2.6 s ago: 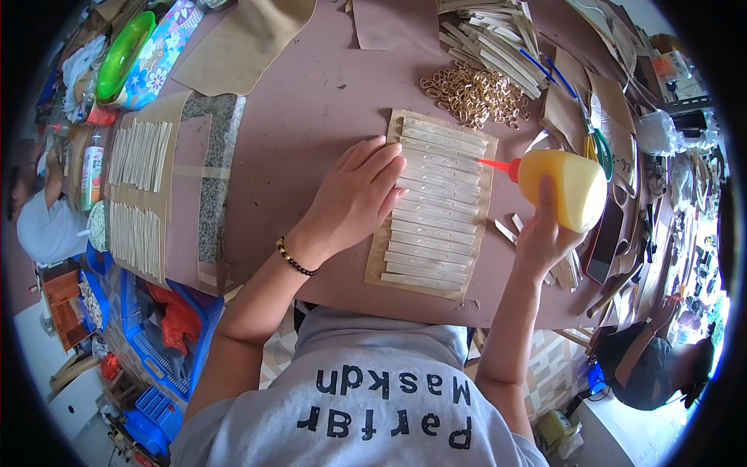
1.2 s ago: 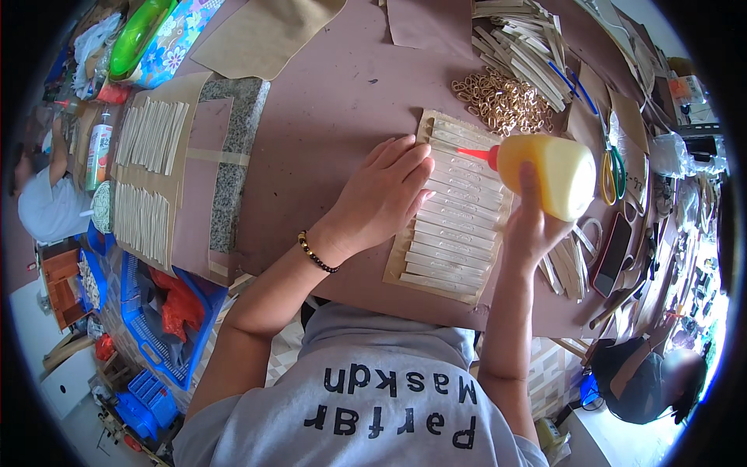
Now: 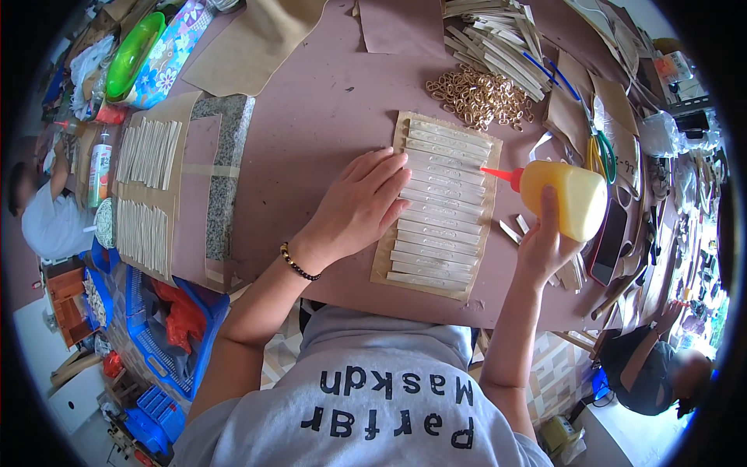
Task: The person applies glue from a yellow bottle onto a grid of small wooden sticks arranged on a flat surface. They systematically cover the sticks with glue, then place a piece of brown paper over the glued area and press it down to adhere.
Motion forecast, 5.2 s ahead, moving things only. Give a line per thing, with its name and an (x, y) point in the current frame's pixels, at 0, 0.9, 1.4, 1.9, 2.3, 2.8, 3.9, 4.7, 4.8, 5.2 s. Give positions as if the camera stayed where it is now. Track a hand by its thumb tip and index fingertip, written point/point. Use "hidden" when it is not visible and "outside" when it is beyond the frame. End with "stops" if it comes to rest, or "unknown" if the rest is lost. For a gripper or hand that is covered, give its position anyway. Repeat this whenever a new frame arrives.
yellow glue bottle with red nozzle: (559, 196) (498, 166) (492, 162) (491, 161) (505, 169) (528, 180) (572, 212) (547, 202) (535, 197) (497, 175)
right hand: (547, 188)/(569, 179) (475, 160)/(513, 142) (467, 158)/(512, 138) (469, 160)/(518, 139) (479, 165)/(525, 147) (506, 175)/(545, 161) (558, 199)/(589, 191) (530, 194)/(559, 181) (517, 190)/(546, 175) (475, 171)/(510, 150)

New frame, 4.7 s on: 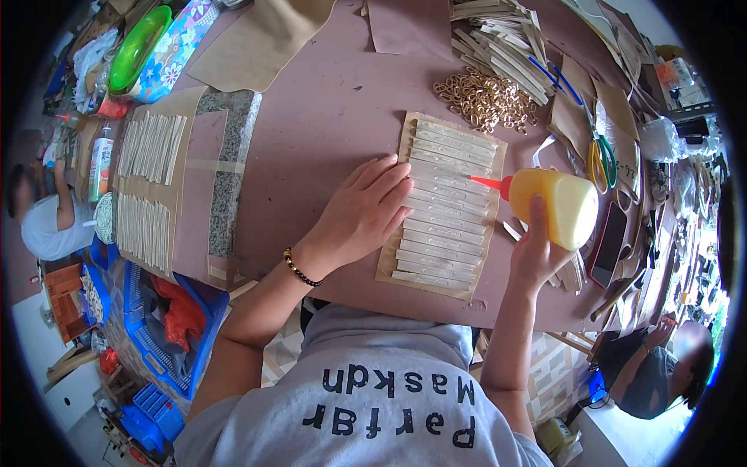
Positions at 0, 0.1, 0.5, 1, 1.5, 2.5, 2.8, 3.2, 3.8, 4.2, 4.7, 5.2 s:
yellow glue bottle with red nozzle: (550, 204) (539, 198) (502, 176) (498, 176) (513, 182) (530, 197) (538, 200) (542, 202) (533, 212) (497, 192) (508, 192) (515, 198)
right hand: (534, 196)/(562, 183) (521, 192)/(549, 178) (481, 172)/(515, 152) (469, 173)/(513, 150) (478, 180)/(524, 158) (500, 187)/(543, 170) (512, 193)/(551, 178) (520, 195)/(554, 178) (513, 204)/(549, 178) (473, 187)/(509, 159) (478, 185)/(518, 159) (492, 194)/(533, 173)

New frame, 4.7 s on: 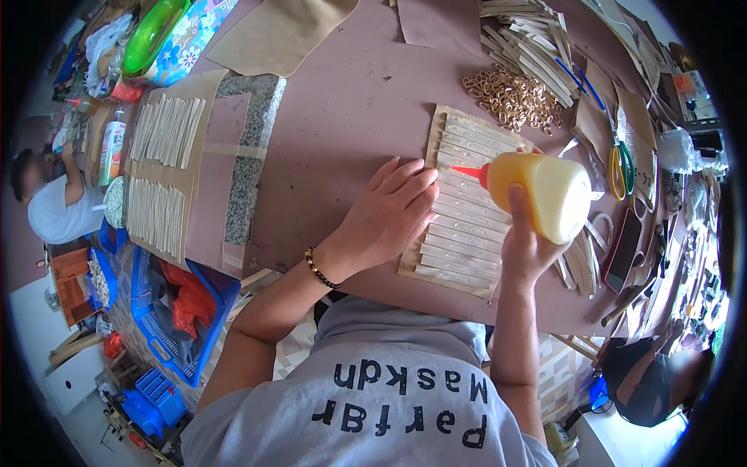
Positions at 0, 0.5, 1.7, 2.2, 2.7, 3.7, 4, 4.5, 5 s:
yellow glue bottle with red nozzle: (536, 193) (541, 198) (576, 223) (526, 193) (550, 208) (590, 242) (579, 235) (528, 202) (531, 202)
right hand: (508, 184)/(546, 160) (520, 193)/(559, 175) (559, 212)/(590, 201) (504, 185)/(542, 166) (534, 199)/(568, 183) (583, 234)/(608, 220) (567, 228)/(595, 211) (509, 196)/(539, 170) (509, 196)/(543, 170)

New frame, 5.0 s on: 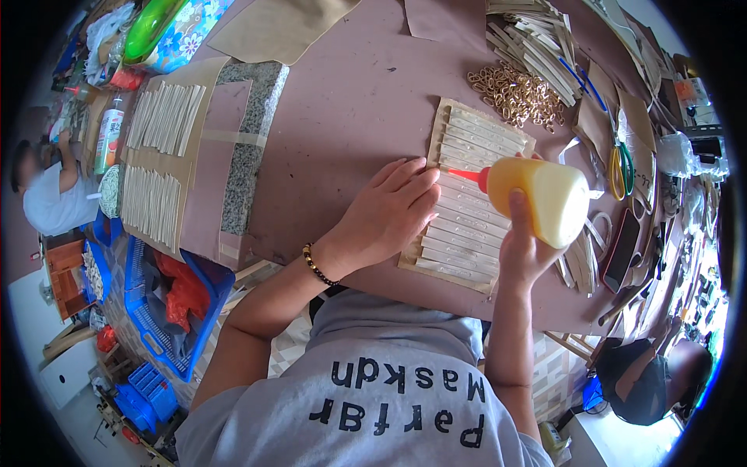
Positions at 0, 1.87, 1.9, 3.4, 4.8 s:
yellow glue bottle with red nozzle: (535, 196) (575, 230) (573, 229) (532, 210) (528, 214)
right hand: (513, 189)/(546, 164) (560, 220)/(587, 209) (559, 220)/(587, 208) (511, 204)/(545, 177) (507, 208)/(544, 183)

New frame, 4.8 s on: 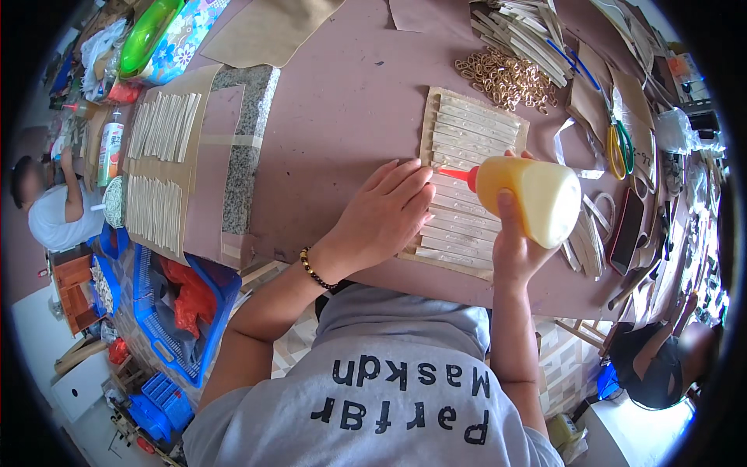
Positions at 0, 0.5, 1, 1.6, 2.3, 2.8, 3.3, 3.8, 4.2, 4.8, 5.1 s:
yellow glue bottle with red nozzle: (525, 195) (564, 216) (577, 226) (548, 206) (539, 202) (569, 224) (596, 237) (587, 228) (582, 228) (594, 225) (594, 229)
left hand: (428, 217)/(431, 189) (424, 215)/(430, 189) (423, 215)/(429, 189) (426, 215)/(431, 189) (426, 214)/(431, 188) (425, 214)/(430, 187) (425, 215)/(432, 182) (425, 215)/(433, 182) (427, 212)/(439, 185) (456, 214)/(463, 194) (474, 220)/(480, 198)
right hand: (503, 190)/(539, 162) (548, 207)/(580, 189) (558, 216)/(592, 200) (526, 198)/(563, 177) (513, 194)/(553, 171) (552, 214)/(587, 199) (597, 235)/(610, 215) (591, 226)/(598, 208) (587, 225)/(596, 207) (605, 226)/(602, 207) (605, 230)/(603, 208)

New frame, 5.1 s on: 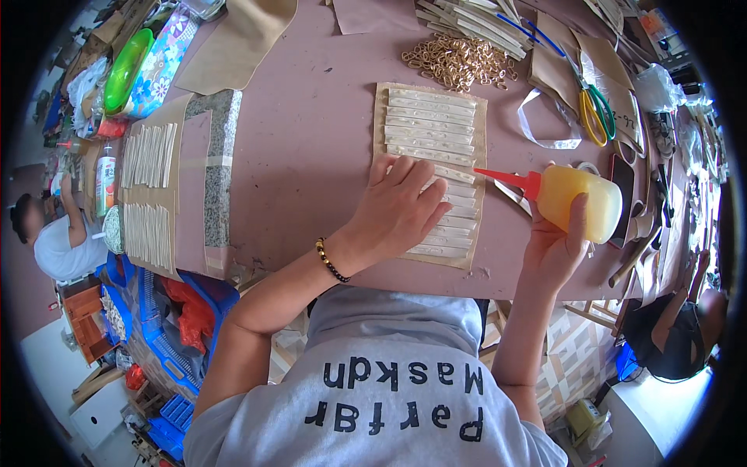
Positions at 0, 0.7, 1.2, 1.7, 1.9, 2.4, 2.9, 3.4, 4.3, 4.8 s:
yellow glue bottle with red nozzle: (574, 201) (562, 208) (552, 204) (533, 197) (517, 191) (481, 182) (496, 187) (512, 191) (539, 206) (583, 218)
left hand: (441, 208)/(442, 185) (443, 208)/(445, 182) (396, 209)/(397, 181) (390, 212)/(389, 182) (390, 213)/(387, 183) (392, 212)/(388, 181) (393, 211)/(389, 181) (392, 211)/(389, 181) (388, 209)/(387, 181) (414, 228)/(416, 193)
right hand: (584, 199)/(582, 178) (565, 203)/(575, 182) (546, 201)/(570, 179) (518, 192)/(549, 167) (495, 188)/(531, 158) (452, 181)/(493, 146) (462, 184)/(501, 149) (483, 186)/(520, 155) (515, 199)/(552, 173) (582, 217)/(596, 192)

